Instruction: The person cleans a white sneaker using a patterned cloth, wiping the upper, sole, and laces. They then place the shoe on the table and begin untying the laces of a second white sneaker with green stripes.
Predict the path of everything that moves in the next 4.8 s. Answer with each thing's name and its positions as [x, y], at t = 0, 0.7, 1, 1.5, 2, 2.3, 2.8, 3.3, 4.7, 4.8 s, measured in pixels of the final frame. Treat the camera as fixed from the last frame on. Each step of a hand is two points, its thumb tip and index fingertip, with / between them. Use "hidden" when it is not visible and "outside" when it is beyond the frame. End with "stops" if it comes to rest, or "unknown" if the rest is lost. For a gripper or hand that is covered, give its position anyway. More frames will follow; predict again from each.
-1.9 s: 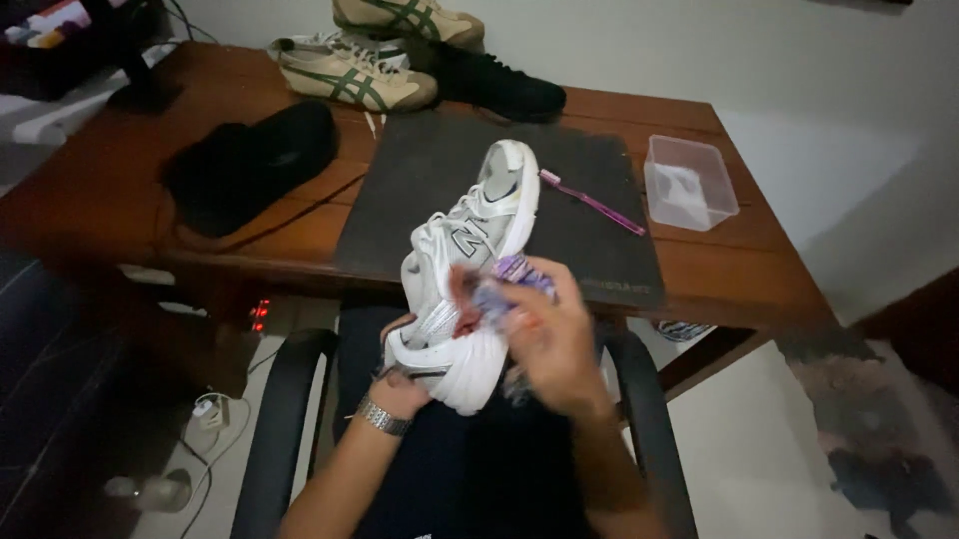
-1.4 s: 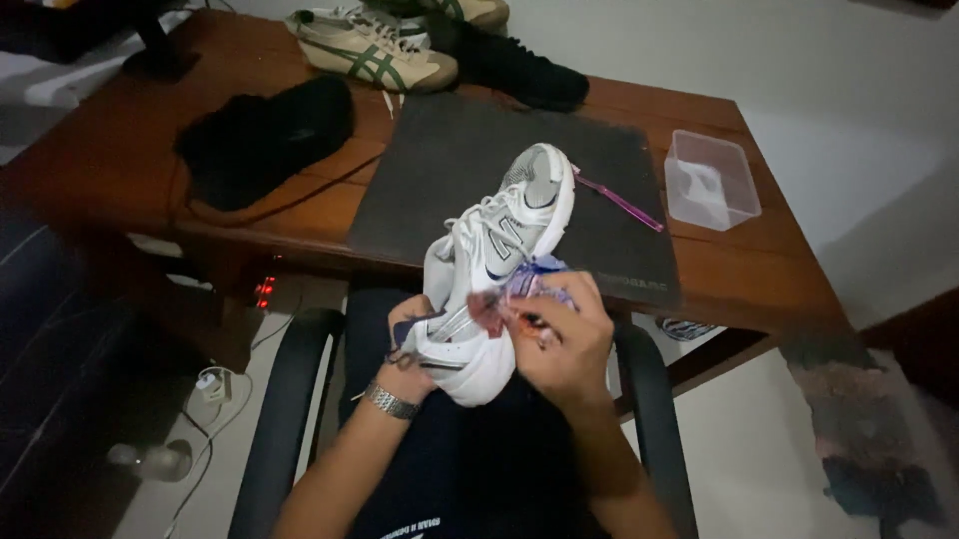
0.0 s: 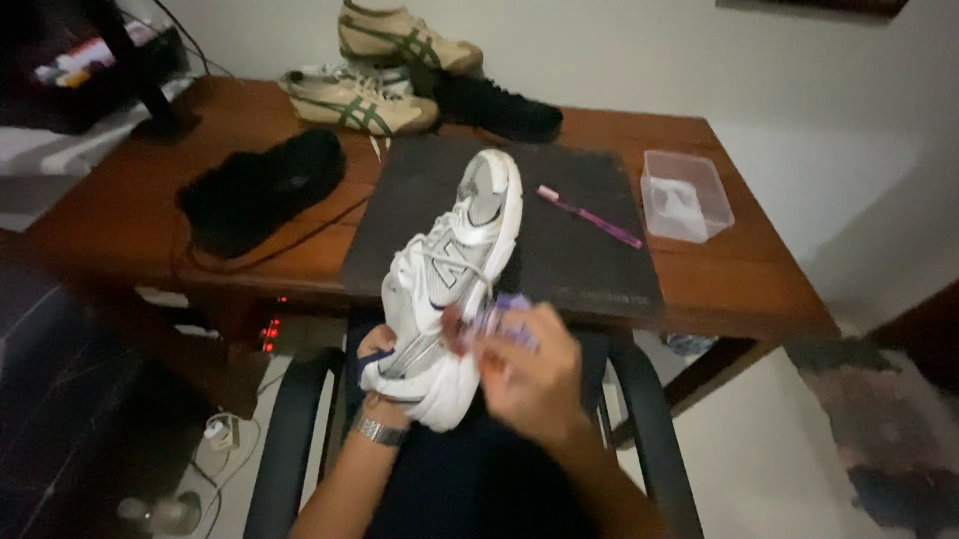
white and grey New Balance sneaker: [453, 281] [460, 250] [391, 302] [350, 296] [362, 310] [345, 313] [358, 317] [365, 320] [357, 310] [362, 311]
purple patterned cloth: [491, 325] [508, 369] [536, 395] [552, 324] [499, 354] [498, 356] [492, 366] [526, 348] [505, 364] [487, 384]
left hand: [394, 367]/[419, 370] [426, 334]/[356, 276] [423, 331]/[411, 289] [387, 293]/[377, 261] [452, 333]/[406, 296] [437, 321]/[400, 291] [458, 326]/[447, 296] [467, 337]/[430, 283] [454, 325]/[429, 287] [458, 325]/[448, 300]
right hand: [474, 344]/[474, 343] [549, 310]/[539, 290] [505, 353]/[512, 297] [551, 312]/[559, 298] [488, 349]/[473, 342] [473, 350]/[474, 343] [473, 351]/[463, 346] [516, 318]/[518, 307] [491, 343]/[482, 334] [468, 364]/[460, 359]

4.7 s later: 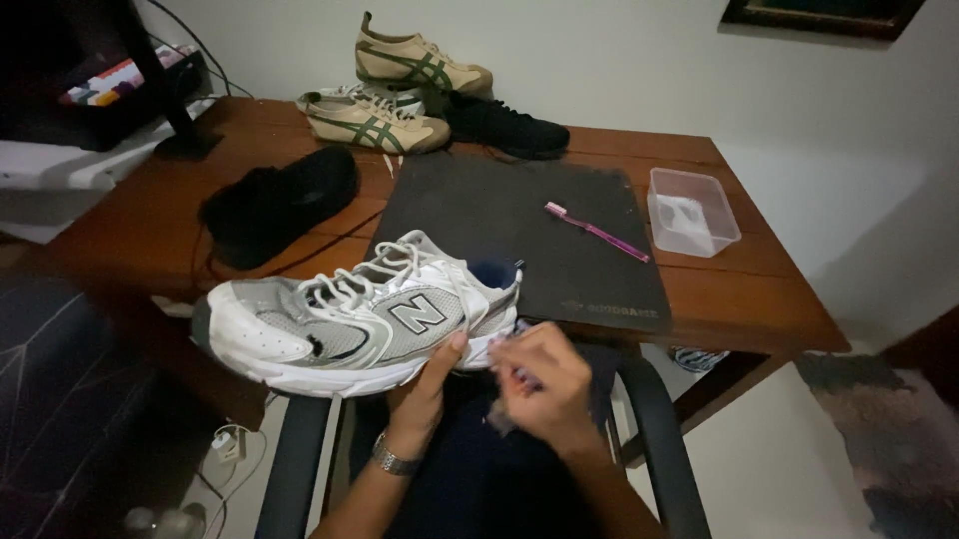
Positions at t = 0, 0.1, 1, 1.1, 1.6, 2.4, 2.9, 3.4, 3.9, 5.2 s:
purple patterned cloth: [512, 380] [494, 400] [493, 396] [505, 386] [494, 388] [520, 373] [501, 385] [505, 373] [522, 365] [514, 363]
left hand: [462, 341]/[437, 303] [466, 341]/[457, 316] [461, 340]/[440, 306] [459, 339]/[430, 300] [451, 343]/[444, 319] [456, 341]/[432, 306] [452, 335]/[429, 306] [451, 330]/[422, 294] stops
right hand: [499, 359]/[490, 349] [476, 380]/[468, 375] [472, 378]/[467, 375] [496, 350]/[490, 349] [479, 369]/[473, 376] [506, 346]/[502, 339] [484, 363]/[479, 360] [489, 347]/[494, 358] [509, 333]/[511, 336] [497, 336]/[501, 345]

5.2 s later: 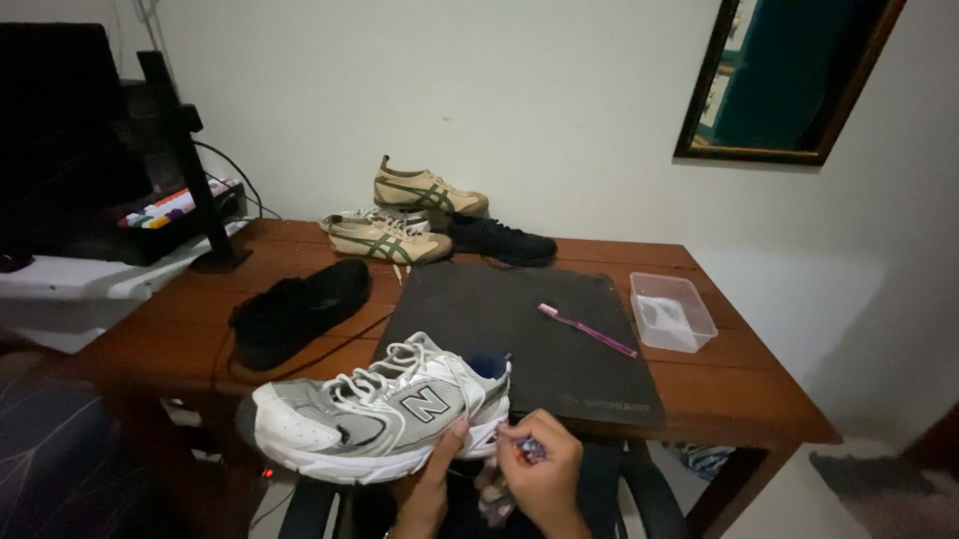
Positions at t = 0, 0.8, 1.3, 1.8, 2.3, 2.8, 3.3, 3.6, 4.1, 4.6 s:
purple patterned cloth: [512, 461] [505, 477] [491, 493] [517, 479] [525, 474] [499, 496] [503, 489] [499, 491] [520, 476] [511, 486]
left hand: [463, 424]/[423, 387] [456, 433]/[430, 400] [465, 438]/[433, 409] [475, 440]/[434, 404] [476, 440]/[430, 402] [480, 430]/[423, 398] [475, 440]/[428, 405] [476, 435]/[424, 401] [466, 436]/[417, 405] [466, 437]/[420, 406]
right hand: [495, 433]/[499, 442] [493, 436]/[501, 458] [476, 463]/[473, 472] [506, 445]/[503, 455] [516, 437]/[515, 446] [480, 470]/[482, 484] [494, 464]/[491, 473] [487, 466]/[484, 475] [514, 444]/[515, 455] [502, 451]/[503, 466]

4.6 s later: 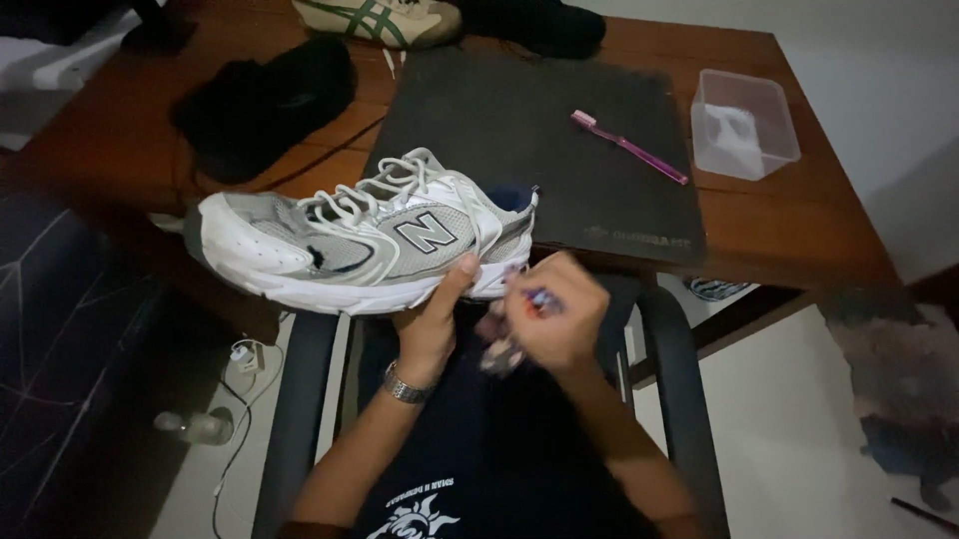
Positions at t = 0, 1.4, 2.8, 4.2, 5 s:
white and grey New Balance sneaker: [372, 241] [374, 238] [365, 237] [465, 216] [473, 208]
purple patterned cloth: [521, 311] [517, 313] [511, 319] [536, 338] [528, 318]
left hand: [474, 260]/[421, 224] [475, 260]/[420, 223] [458, 247]/[405, 222] [509, 288]/[436, 203] [518, 320]/[433, 206]
right hand: [514, 277]/[514, 292] [503, 293]/[501, 293] [493, 297]/[495, 295] [511, 302]/[512, 301] [502, 259]/[495, 265]

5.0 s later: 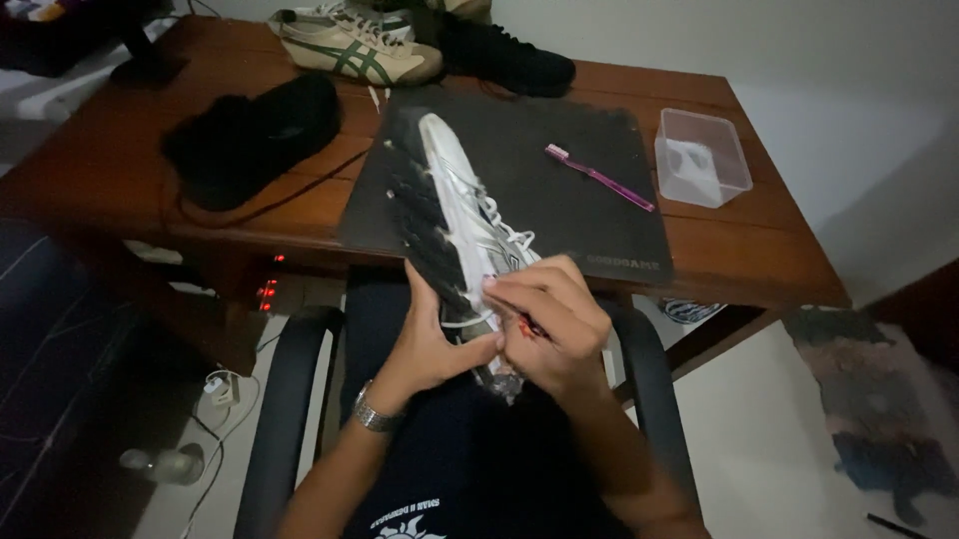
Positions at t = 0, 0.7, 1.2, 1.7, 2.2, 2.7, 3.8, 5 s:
white and grey New Balance sneaker: [458, 237] [466, 244] [453, 241] [446, 231] [464, 238] [429, 229] [365, 225] [457, 279]
purple patterned cloth: [512, 338] [521, 263] [503, 283] [494, 284] [524, 203] [469, 294] [395, 292] [442, 213]
left hand: [503, 343]/[420, 235] [517, 361]/[437, 249] [502, 334]/[417, 246] [493, 340]/[415, 244] [496, 343]/[436, 247] [477, 339]/[399, 235] [416, 344]/[330, 239] [474, 360]/[429, 245]
right hand: [487, 283]/[480, 289] [495, 170]/[485, 165] [500, 232]/[495, 233] [492, 216]/[481, 216] [497, 159]/[503, 158] [463, 276]/[451, 297] [376, 290]/[404, 321] [432, 173]/[471, 213]

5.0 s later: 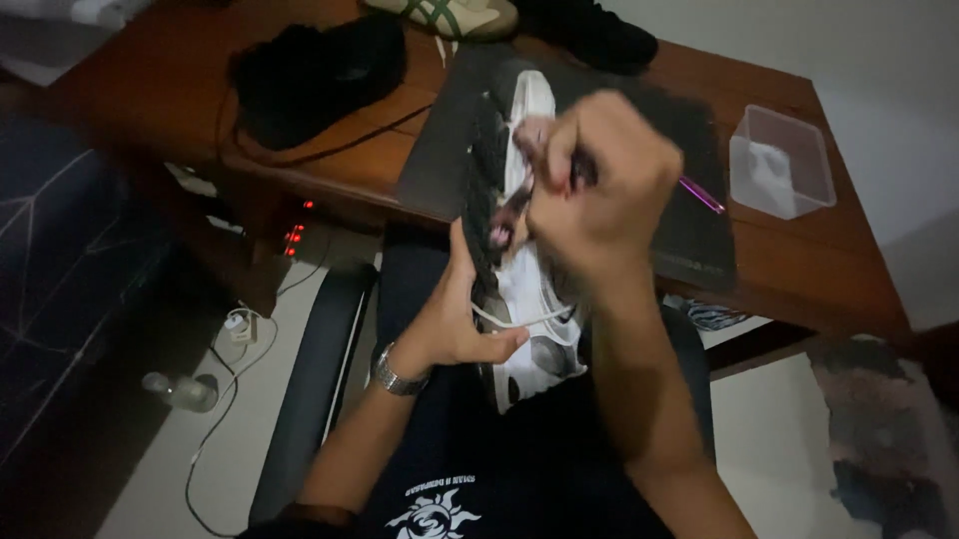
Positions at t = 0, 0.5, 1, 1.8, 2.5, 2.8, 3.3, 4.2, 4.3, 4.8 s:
white and grey New Balance sneaker: [517, 252] [453, 206] [510, 235] [488, 213] [480, 197] [490, 192] [532, 191] [516, 197] [510, 202] [489, 208]
purple patterned cloth: [527, 180] [472, 238] [515, 131] [504, 229] [523, 238] [565, 214] [596, 215] [574, 180] [563, 186] [535, 231]
left hand: [523, 337]/[491, 211] [475, 278]/[435, 197] [508, 319]/[471, 213] [510, 310]/[465, 197] [516, 313]/[455, 192] [525, 311]/[457, 192] [515, 288]/[459, 175] [521, 288]/[459, 181] [523, 290]/[446, 185] [526, 281]/[433, 171]
right hand: [524, 134]/[561, 184] [478, 238]/[494, 266] [504, 88]/[544, 132] [514, 197]/[540, 252] [534, 203]/[564, 267] [565, 160]/[611, 238] [603, 181]/[629, 253] [558, 138]/[598, 193] [535, 150]/[581, 196] [519, 207]/[514, 197]

